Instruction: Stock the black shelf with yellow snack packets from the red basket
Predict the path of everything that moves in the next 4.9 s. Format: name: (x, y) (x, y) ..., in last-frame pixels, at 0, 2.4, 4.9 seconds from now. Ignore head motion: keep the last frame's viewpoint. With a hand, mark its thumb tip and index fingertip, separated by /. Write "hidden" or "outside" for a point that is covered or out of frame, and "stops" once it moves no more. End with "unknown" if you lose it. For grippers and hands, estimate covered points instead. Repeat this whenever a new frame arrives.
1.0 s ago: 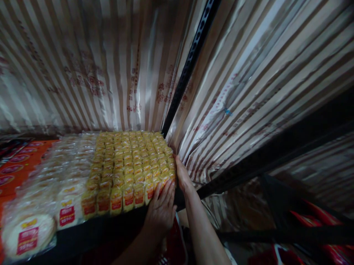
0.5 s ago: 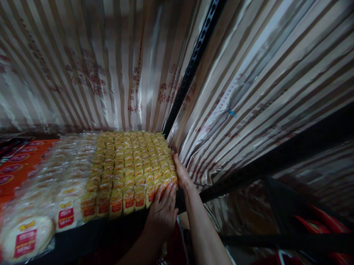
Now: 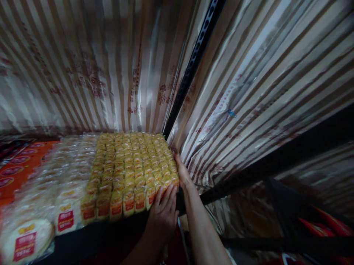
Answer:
left hand: (179, 210)/(180, 192) (178, 210)/(178, 194) outside
right hand: (176, 153)/(166, 151) (187, 152)/(179, 150) unknown

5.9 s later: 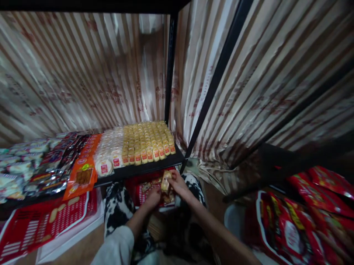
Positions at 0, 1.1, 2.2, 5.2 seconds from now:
yellow snack packet: (165, 182) (156, 168) (137, 172) (127, 162)
left hand: (166, 188)/(166, 191) (154, 176)/(154, 169) (135, 171)/(131, 164) unknown
right hand: (168, 178)/(168, 172) (158, 166)/(159, 161) (142, 174)/(141, 170) unknown

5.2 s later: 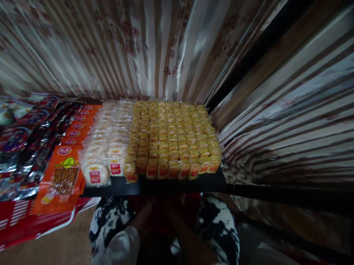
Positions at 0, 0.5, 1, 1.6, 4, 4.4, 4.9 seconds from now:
yellow snack packet: hidden hidden hidden (171, 202) (222, 114) (224, 119) hidden

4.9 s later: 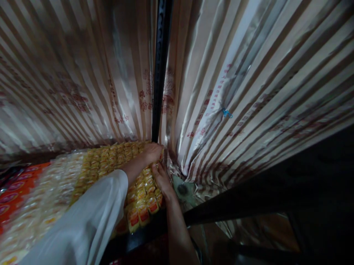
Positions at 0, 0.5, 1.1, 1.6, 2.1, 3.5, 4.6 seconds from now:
left hand: (159, 155)/(161, 152) (160, 156)/(159, 154) (159, 160)/(158, 159) (161, 159)/(161, 159) (162, 158)/(161, 156) (127, 243)/(134, 225) (117, 254)/(126, 230)
right hand: (154, 164)/(153, 158) (155, 164)/(153, 159) (157, 164)/(153, 160) (163, 168)/(156, 167) (165, 169)/(161, 164) (156, 204)/(163, 189) (162, 206)/(166, 193)

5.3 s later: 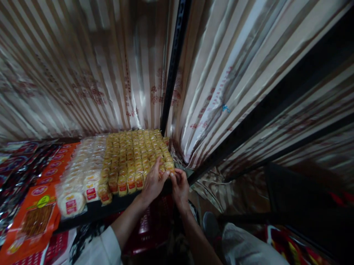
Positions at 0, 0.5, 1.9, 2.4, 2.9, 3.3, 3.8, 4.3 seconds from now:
yellow snack packet: (169, 169) (166, 164) (170, 144) hidden hidden hidden hidden hidden
left hand: (166, 171)/(160, 157) (166, 167)/(165, 160) (168, 144)/(169, 142) (170, 144)/(172, 146) (169, 145)/(170, 144) stops
right hand: (172, 173)/(174, 170) (171, 172)/(170, 167) (167, 158)/(167, 151) (167, 159)/(167, 152) (166, 158)/(166, 151) (169, 154)/(166, 149) stops

